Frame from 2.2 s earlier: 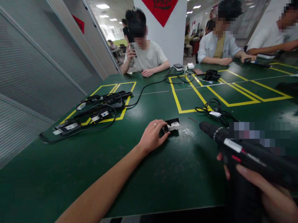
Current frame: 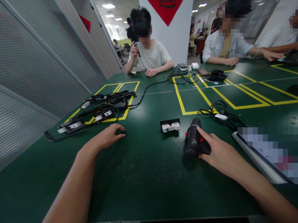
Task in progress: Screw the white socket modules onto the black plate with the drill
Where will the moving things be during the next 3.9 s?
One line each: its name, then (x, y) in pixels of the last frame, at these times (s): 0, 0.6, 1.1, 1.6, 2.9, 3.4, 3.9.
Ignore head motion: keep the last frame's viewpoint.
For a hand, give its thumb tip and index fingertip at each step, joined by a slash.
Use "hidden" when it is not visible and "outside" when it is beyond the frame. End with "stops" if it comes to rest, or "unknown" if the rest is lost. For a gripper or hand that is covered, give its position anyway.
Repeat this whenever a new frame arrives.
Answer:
black cordless drill: (195, 142) (216, 142) stops
black mounting plate: (170, 123) (171, 123) (167, 128) (127, 135) (106, 165) (106, 165) (112, 164)
white socket module: (171, 127) (171, 127) (166, 131) (166, 126) hidden hidden (92, 155)
left hand: (125, 135)/(125, 130) (164, 136)/(163, 122) (166, 138)/(167, 129) (127, 146)/(124, 134) unknown
right hand: (201, 153)/(198, 127) (184, 136)/(180, 122) (175, 130)/(175, 128) (176, 129)/(172, 126) (158, 155)/(153, 151) (158, 155)/(154, 152) (158, 156)/(155, 154)

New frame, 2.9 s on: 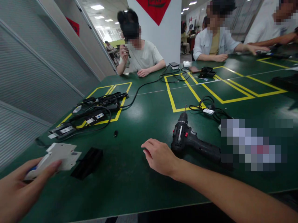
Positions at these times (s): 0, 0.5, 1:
black mounting plate: (87, 163) (87, 163) (96, 163)

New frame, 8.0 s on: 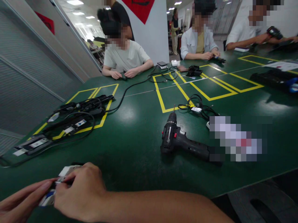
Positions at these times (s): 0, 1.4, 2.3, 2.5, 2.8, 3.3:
black mounting plate: hidden (127, 127) (144, 125) (145, 124) stops
white socket module: hidden (123, 133) (145, 128) (145, 127) stops

